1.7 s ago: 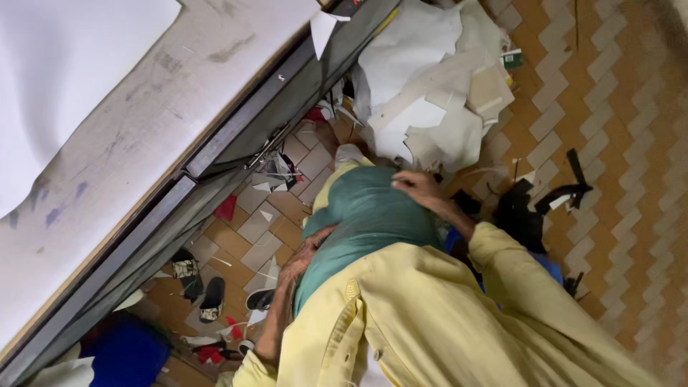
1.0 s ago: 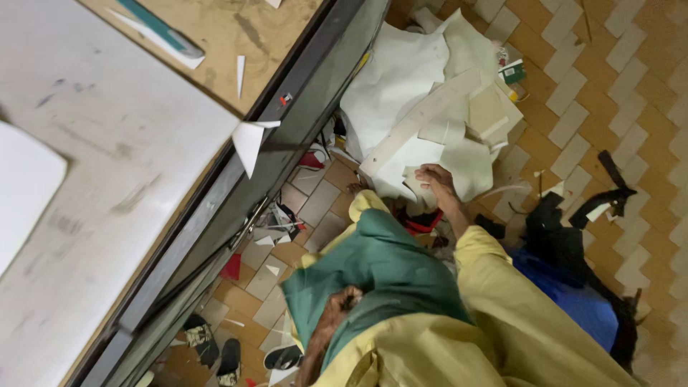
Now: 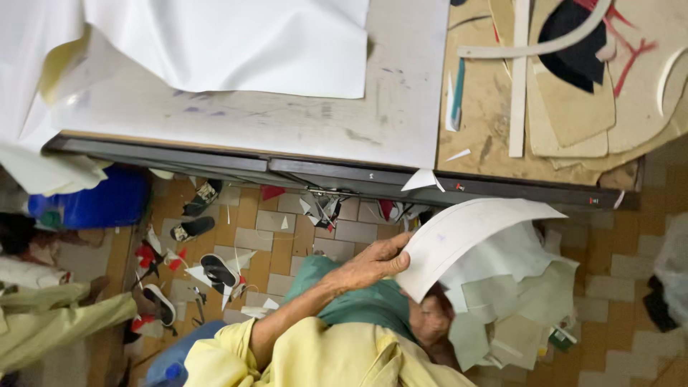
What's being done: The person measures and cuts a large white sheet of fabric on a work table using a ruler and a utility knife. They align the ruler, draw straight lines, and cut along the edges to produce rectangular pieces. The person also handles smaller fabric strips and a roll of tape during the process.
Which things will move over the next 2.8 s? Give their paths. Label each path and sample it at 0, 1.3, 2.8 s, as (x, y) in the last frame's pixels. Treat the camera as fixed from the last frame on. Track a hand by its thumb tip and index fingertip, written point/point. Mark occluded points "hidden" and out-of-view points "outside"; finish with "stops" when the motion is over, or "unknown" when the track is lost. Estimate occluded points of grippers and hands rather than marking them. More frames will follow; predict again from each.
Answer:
curved paper pattern piece: (473, 224) (90, 200) hidden
left hand: (409, 260)/(426, 236) (108, 230)/(100, 220) (84, 150)/(68, 147)
right hand: (413, 291)/(416, 289) (315, 155)/(304, 145) (312, 155)/(307, 145)

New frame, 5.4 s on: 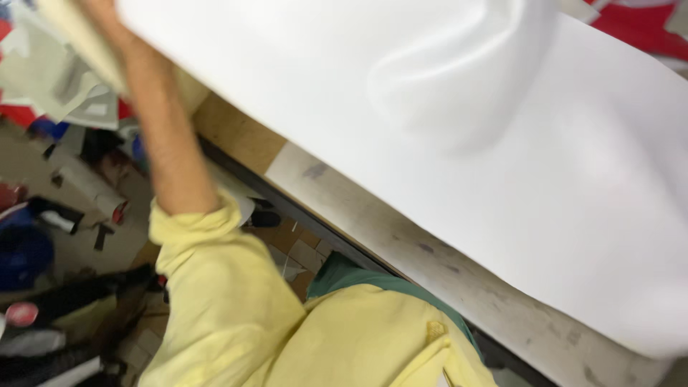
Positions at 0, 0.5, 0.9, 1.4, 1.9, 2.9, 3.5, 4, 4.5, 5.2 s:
large white fabric sheet: (451, 140) (444, 167) (436, 161) (459, 139) (443, 201) stops
straight cardboard ruler strip: outside outside outside outside outside outside (534, 270) (525, 268) (525, 268) (509, 263)
left hand: outside (235, 119)/(226, 106) (270, 115)/(220, 101) (468, 210)/(457, 169) (563, 359)/(587, 334) (623, 308)/(650, 262) (424, 222)/(438, 196) (417, 206)/(418, 174) (404, 200)/(404, 170) (364, 199)/(374, 193)

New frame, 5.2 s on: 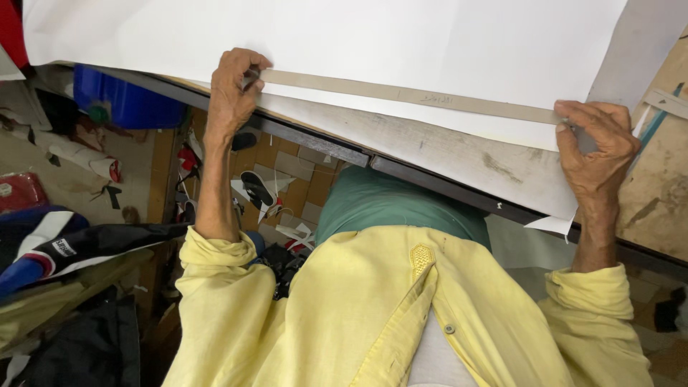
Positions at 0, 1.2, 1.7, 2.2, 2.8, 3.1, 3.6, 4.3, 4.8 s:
straight cardboard ruler strip: (412, 96) (413, 117) (415, 121) (416, 122) (422, 122) (432, 126) (430, 120) stops
teal utility knife: (656, 124) (656, 124) (656, 124) (656, 124) (656, 124) (656, 124) (656, 124) outside outside
left hand: (262, 79)/(266, 68) (271, 103)/(276, 92) (274, 104)/(279, 102) (273, 103)/(280, 98) (276, 105)/(287, 96) (343, 126)/(360, 116) (368, 122)/(394, 115) (371, 133)/(402, 121) (370, 140)/(396, 120)
right hand: (566, 131)/(560, 111) (569, 157)/(576, 135) (578, 161)/(592, 136) (576, 162)/(589, 139) (583, 163)/(595, 139) (590, 164)/(605, 140) (639, 176)/(667, 158) (656, 200)/(682, 197) outside

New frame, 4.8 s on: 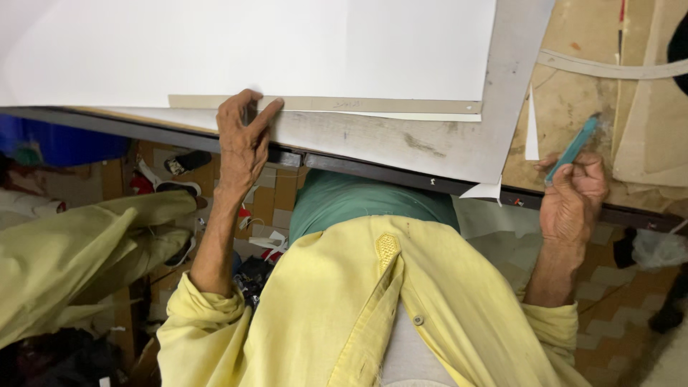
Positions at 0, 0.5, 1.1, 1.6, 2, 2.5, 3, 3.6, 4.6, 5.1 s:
teal utility knife: (572, 149) (499, 113) (306, 109) (300, 103) (310, 107) hidden hidden hidden (459, 120) (522, 147)
thin white fabric offcut: hidden hidden hidden hidden hidden (401, 112) (401, 112) (401, 112) (401, 112) (490, 195)
left hand: (264, 129)/(280, 105) (251, 121)/(264, 101) (251, 105)/(265, 100) (255, 106)/(268, 96) (262, 115)/(273, 96) (289, 101)/(304, 95) (333, 104)/(339, 98) (398, 124)/(363, 103) (355, 120)/(357, 97) (353, 119)/(355, 93)
right hand: (560, 164)/(571, 157) (496, 110)/(485, 109) (315, 118)/(301, 105) (311, 109)/(284, 101) (319, 106)/(293, 101) (371, 116)/(338, 105) (417, 118)/(379, 106) (436, 122)/(400, 110) (463, 129)/(434, 109) (543, 149)/(525, 140)

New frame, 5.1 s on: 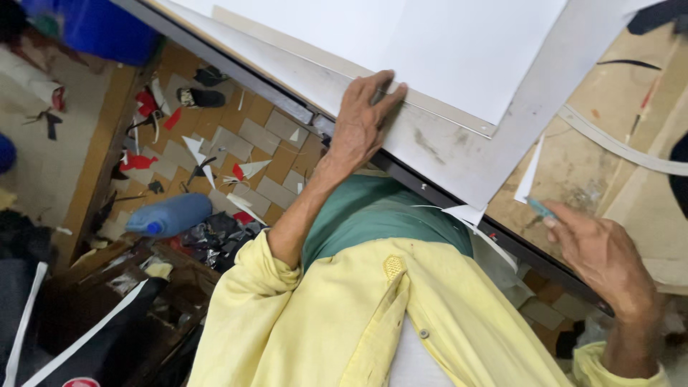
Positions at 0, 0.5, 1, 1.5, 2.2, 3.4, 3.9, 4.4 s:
straight cardboard ruler strip: (353, 71) (353, 71) (353, 71) (353, 71) (353, 71) (380, 101) (358, 77) (399, 99)
teal utility knife: (541, 209) (425, 157) (229, 88) (209, 47) (202, 44) (528, 175) (527, 159) (531, 168)
left hand: (390, 111)/(404, 85) (323, 70)/(332, 53) (205, 3)/outside (207, 10)/outside (201, 8)/outside (222, 17)/(222, 1) (237, 31)/(232, 9) (233, 28)/outside
right hand: (562, 218)/(546, 204) (416, 163)/(419, 152) (226, 74)/(240, 53) (206, 45)/(221, 25) (200, 38)/(209, 22) (523, 157)/(536, 159) (503, 150)/(521, 151) (513, 153)/(526, 152)

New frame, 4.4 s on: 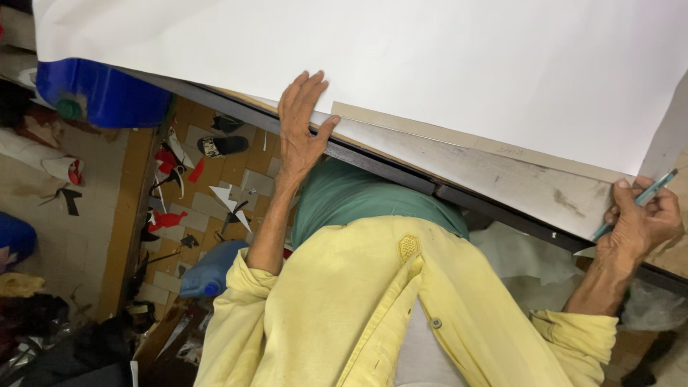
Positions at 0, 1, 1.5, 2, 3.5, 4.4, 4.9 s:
straight cardboard ruler strip: (478, 143) (479, 136) (457, 133) (454, 134) (438, 124) stops
teal utility knife: (640, 200) (658, 172) (641, 162) (636, 164) outside (336, 83) (321, 92)
left hand: (338, 118)/(329, 87) (306, 115)/(297, 100) (310, 113)/(311, 107) (313, 108)/(316, 103) (359, 116)/(329, 101) (377, 115)/(334, 101) (384, 118)/(337, 104)
right hand: (616, 186)/(630, 184) (623, 185)/(634, 182) (610, 174)/(619, 170) (605, 174)/(615, 168) (686, 145)/outside (337, 90)/(325, 79) (337, 99)/(320, 86)

